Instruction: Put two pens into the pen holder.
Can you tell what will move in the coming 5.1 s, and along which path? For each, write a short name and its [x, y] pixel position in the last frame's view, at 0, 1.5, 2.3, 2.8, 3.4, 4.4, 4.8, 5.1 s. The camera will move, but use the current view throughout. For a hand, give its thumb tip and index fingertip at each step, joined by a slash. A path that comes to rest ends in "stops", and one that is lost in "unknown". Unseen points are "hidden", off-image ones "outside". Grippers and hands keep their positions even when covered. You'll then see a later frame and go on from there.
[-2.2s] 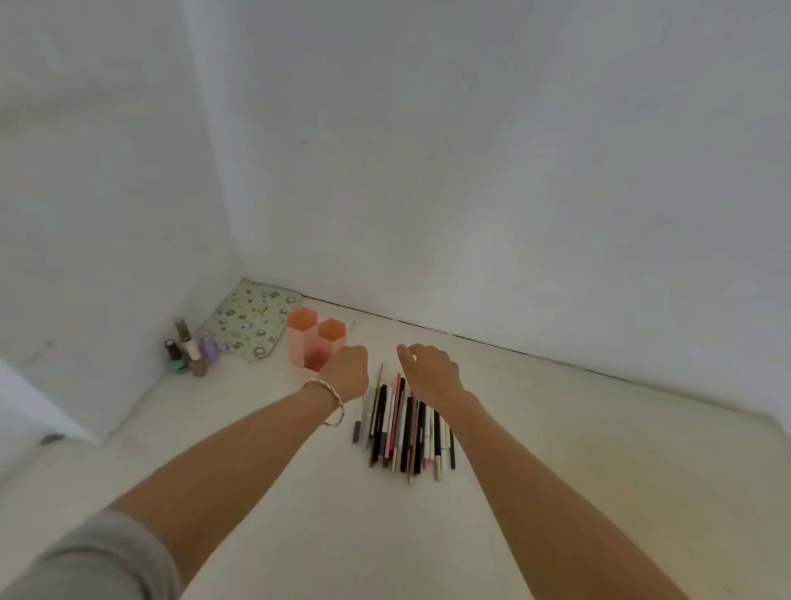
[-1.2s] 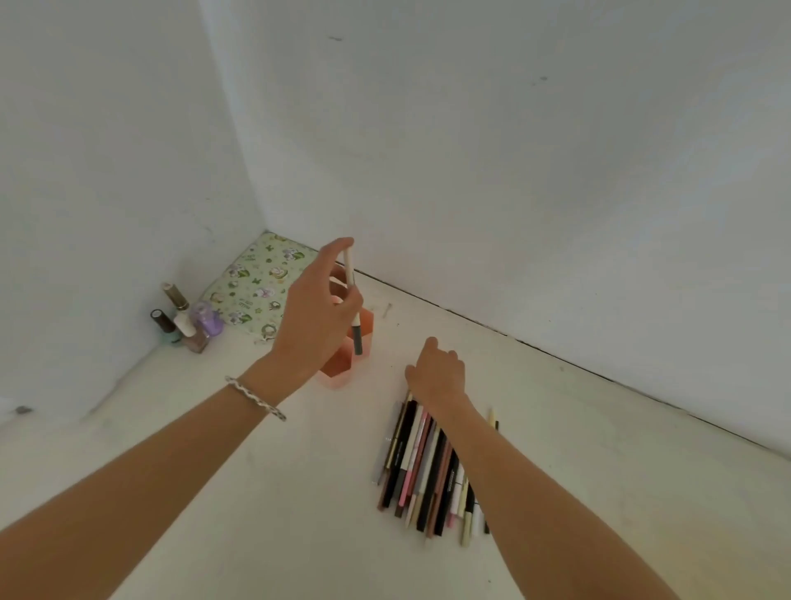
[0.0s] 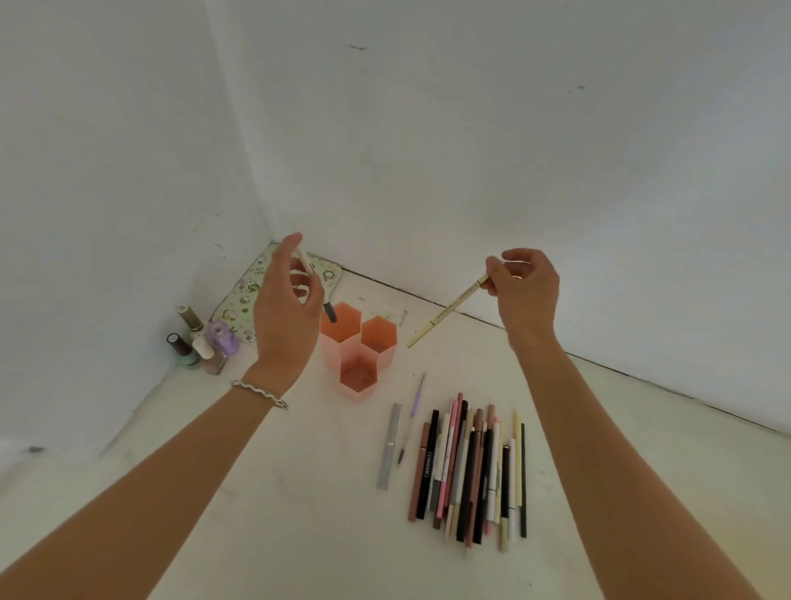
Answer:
slim gold pen: [447, 312] hidden [352, 323] stops
silver pen: [389, 445] [387, 329] [326, 325] hidden hidden hidden hidden hidden
thin lilac brush pen: [412, 417] [412, 417] [398, 277] [351, 325] hidden hidden hidden hidden
rose-brown pen: [419, 471] [419, 471] [419, 471] [419, 471] [412, 378] [344, 331] hidden hidden
black pen: [428, 464] [428, 464] [428, 464] [428, 464] [428, 464] [398, 287] [340, 331] [340, 331]
left hand: [313, 276]/[298, 236] [390, 320]/[384, 270] [304, 306]/[309, 286] [396, 409]/[404, 397] [417, 350]/[419, 325] [294, 315]/[292, 287] [363, 382]/[375, 379] [440, 432]/[432, 419]
right hand: [494, 261]/[504, 259] [433, 380]/[437, 373] [428, 261]/[443, 245] [420, 306]/[414, 288] [456, 387]/[450, 372] [452, 261]/[454, 246] [386, 308]/[378, 297] [514, 319]/[500, 305]

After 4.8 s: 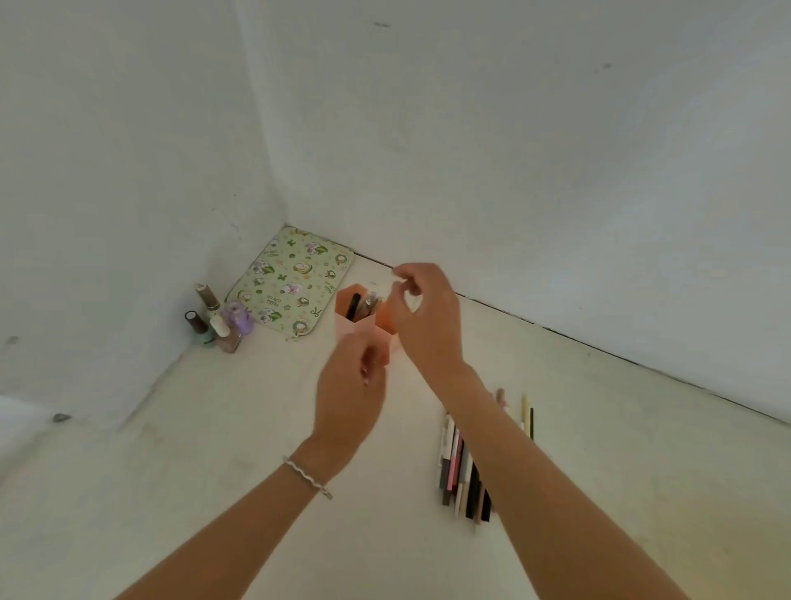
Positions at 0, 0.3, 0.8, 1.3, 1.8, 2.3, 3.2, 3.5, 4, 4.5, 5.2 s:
white pen with dark cap: [446, 448] [446, 448] [436, 367] [398, 314] hidden hidden hidden hidden hidden hidden hidden
white pen with lettering: hidden hidden [436, 445] [436, 445] [462, 283] [364, 283] [368, 301] stops
slim gray and silver pen: hidden hidden [448, 431] [448, 431] [448, 431] [448, 431] [448, 431] [461, 351] [390, 300] hidden hidden
dark brown pencil: hidden hidden [446, 464] [446, 464] [446, 464] [446, 464] [446, 464] [446, 464] [439, 433] [422, 278] hidden
left hand: [377, 360]/[390, 357] [450, 413]/[442, 401] [428, 338]/[421, 302] [388, 289]/[369, 244] [344, 282]/[342, 263] [294, 305]/[306, 279] [442, 405]/[431, 393] [450, 329]/[444, 309] [363, 252]/[354, 221] [323, 276]/[317, 249] [444, 381]/[453, 367]
right hand: [401, 288]/[394, 277] [528, 301]/[515, 287] [490, 368]/[477, 360] [439, 393]/[442, 395] [498, 259]/[504, 247] [376, 270]/[374, 254] [518, 334]/[506, 320] [486, 379]/[477, 369] [441, 386]/[442, 378] [454, 258]/[463, 243] [494, 301]/[486, 275]

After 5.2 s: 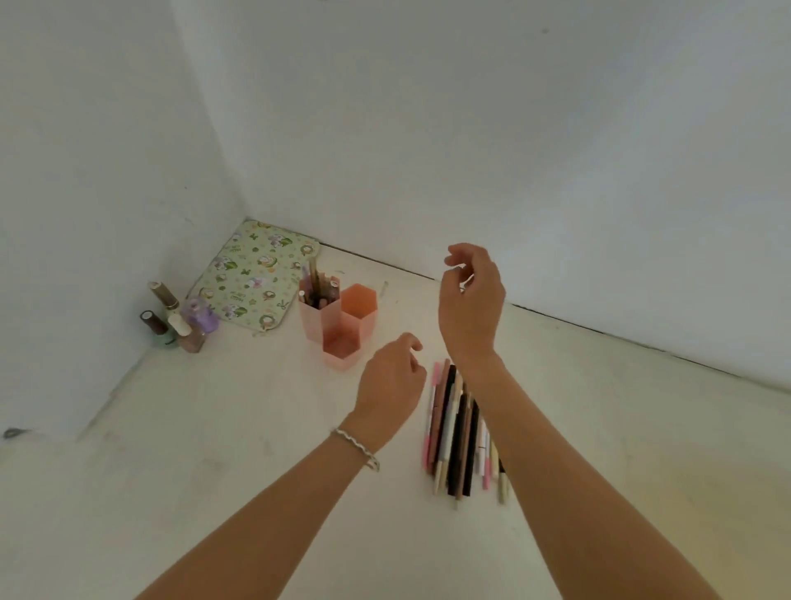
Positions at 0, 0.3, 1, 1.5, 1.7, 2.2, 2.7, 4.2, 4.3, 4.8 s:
pink and white pen: [431, 414] [431, 414] [414, 317] [275, 220] [281, 236] [311, 293] [311, 293] hidden hidden hidden
slim rose-brown pencil: [439, 416] [439, 416] [439, 416] [435, 319] [420, 272] [326, 262] hidden hidden hidden hidden
rose-brown pen with silver band: hidden hidden [426, 425] [426, 425] [426, 425] [426, 425] [426, 425] [301, 232] [260, 208] hidden
cream pen with gold cap: [447, 433] [447, 433] [447, 433] [447, 433] [447, 433] [447, 433] [447, 433] [458, 316] [460, 286] [353, 243]
left hand: [413, 363]/[422, 348] [433, 380]/[427, 375] [413, 290]/[410, 256] [258, 213]/[219, 165] [273, 227]/[257, 191] [241, 271]/[248, 246] [439, 385]/[431, 379] [283, 224]/[247, 181] [244, 206]/[207, 161] [245, 265]/[252, 248]
right hand: [455, 278]/[445, 252] [519, 316]/[503, 306] [447, 364]/[455, 379] [452, 289]/[452, 294] [449, 250]/[466, 226] [330, 265]/[324, 250] [479, 301]/[467, 276] [494, 274]/[503, 260] [500, 247]/[510, 236] [382, 226]/[393, 207]

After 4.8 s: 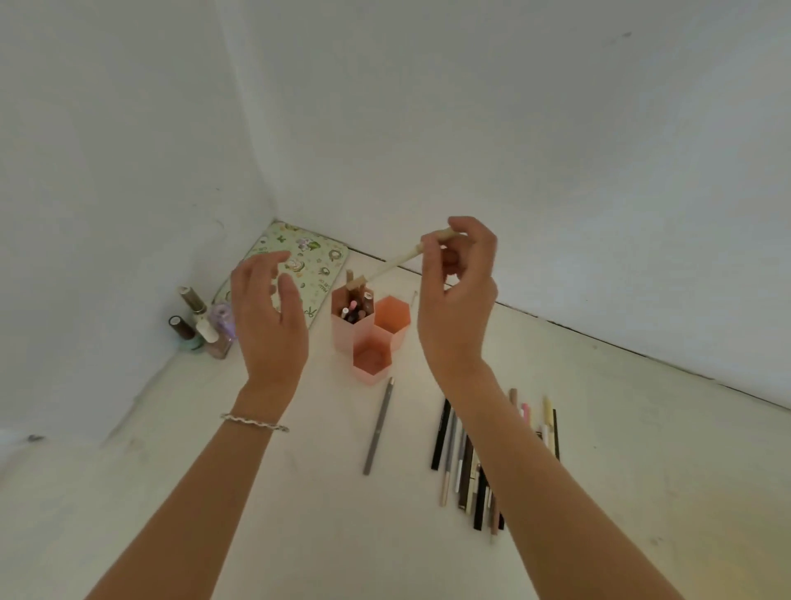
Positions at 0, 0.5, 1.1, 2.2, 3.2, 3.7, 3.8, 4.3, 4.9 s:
cream pen with gold cap: [402, 260] [346, 297] hidden hidden hidden hidden hidden hidden hidden
gray pencil with silver tip: [378, 427] [378, 427] [436, 347] hidden hidden hidden hidden hidden hidden
black pen: [441, 433] [441, 433] [441, 433] [390, 248] [342, 298] hidden hidden hidden hidden
slim gray pen with pale tip: [449, 455] [449, 455] [449, 455] [449, 455] [449, 455] [460, 372] [454, 351] [424, 318] [396, 288]
slim gray and silver pen: [460, 452] [460, 452] [460, 452] [460, 452] [460, 452] [460, 452] [460, 452] [494, 292] [423, 305]
left hand: [281, 275]/[288, 257] [389, 397]/[376, 387] [426, 334]/[414, 272] [262, 260]/[260, 231] [461, 407]/[454, 400] [445, 334]/[440, 306] [435, 309]/[433, 277] [382, 279]/[390, 267] [443, 382]/[451, 371]
right hand: [433, 242]/[448, 223] [456, 292]/[447, 266] [464, 366]/[467, 360] [434, 225]/[430, 207] [574, 355]/[558, 341] [468, 376]/[473, 372] [462, 381]/[461, 380] [528, 255]/[536, 244] [487, 302]/[492, 266]

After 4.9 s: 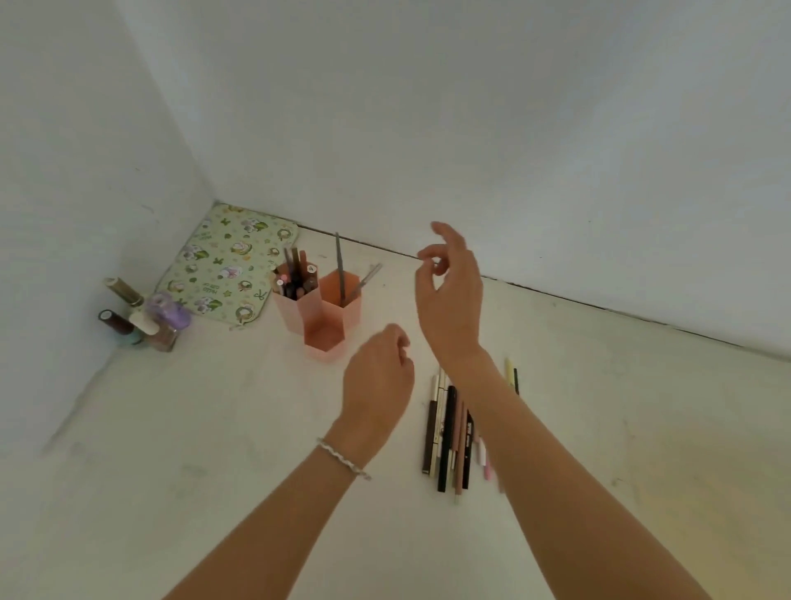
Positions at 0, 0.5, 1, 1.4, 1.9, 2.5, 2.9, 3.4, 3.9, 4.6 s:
dark brown pen with gold cap: [430, 427] [423, 414] [391, 337] [394, 342] [327, 254] [332, 271] [335, 280] stops
slim pale gold pen: [439, 421] [439, 421] [439, 421] [433, 432] [474, 286] [374, 265] hidden hidden hidden hidden
slim white pen: [460, 425] [460, 425] [460, 425] [460, 425] [460, 425] [460, 425] [460, 425] [505, 351] [498, 309] [388, 286]
dark green pencil: [517, 382] [517, 382] [517, 382] [517, 382] [517, 382] [517, 382] [517, 382] [517, 382] [572, 392] [428, 240]
left hand: [397, 352]/[404, 340] [431, 360]/[427, 355] [393, 298]/[389, 290] [400, 306]/[396, 297] [308, 219]/[307, 199] [313, 243]/[325, 216] [441, 405]/[440, 394] [457, 352]/[448, 337] [464, 321]/[437, 245] [303, 234]/[303, 195]
right hand: [430, 265]/[431, 227] [498, 323]/[485, 312] [440, 366]/[444, 374] [448, 372]/[451, 378] [490, 260]/[503, 244] [370, 272]/[373, 254] [521, 304]/[520, 279] [595, 369]/[586, 358] [564, 370]/[575, 350] [441, 232]/[478, 199]

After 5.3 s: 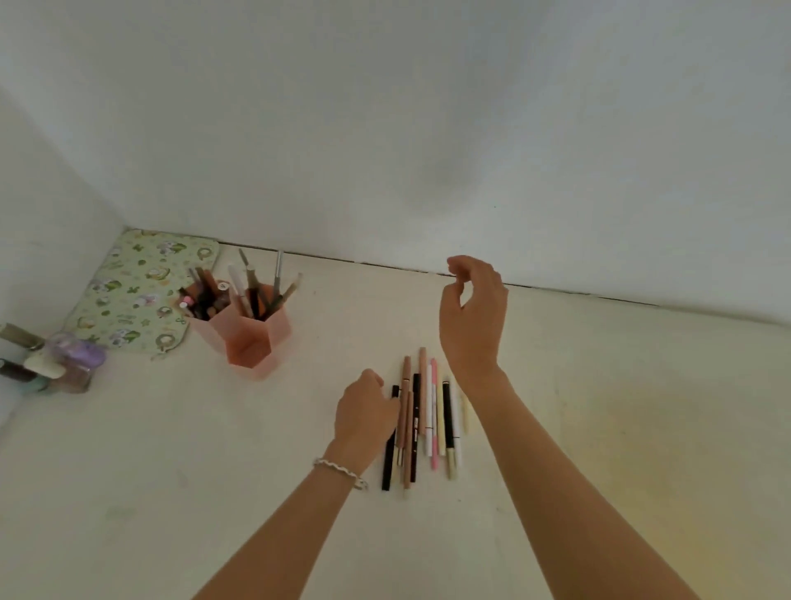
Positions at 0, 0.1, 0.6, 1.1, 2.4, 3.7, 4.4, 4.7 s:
black pen: [391, 438] [391, 438] [391, 387] [227, 259] hidden hidden hidden hidden
pale yellow pen: [465, 411] [465, 411] [465, 411] [429, 265] [263, 307] stops
white pen with silver band: [456, 424] [456, 424] [456, 424] [456, 424] [456, 424] [366, 271] [266, 305] [266, 305]
left hand: [392, 394]/[381, 382] [390, 399]/[381, 386] [386, 347]/[382, 323] [209, 233]/[204, 199] [404, 382]/[401, 373] [229, 267]/[218, 250] [330, 356]/[339, 339] [406, 396]/[402, 387]
right hand: [459, 289]/[449, 263] [479, 306]/[468, 283] [471, 387]/[466, 352] [434, 265]/[467, 211] [489, 325]/[487, 293] [380, 257]/[397, 226] [378, 254]/[371, 228] [498, 304]/[485, 282]

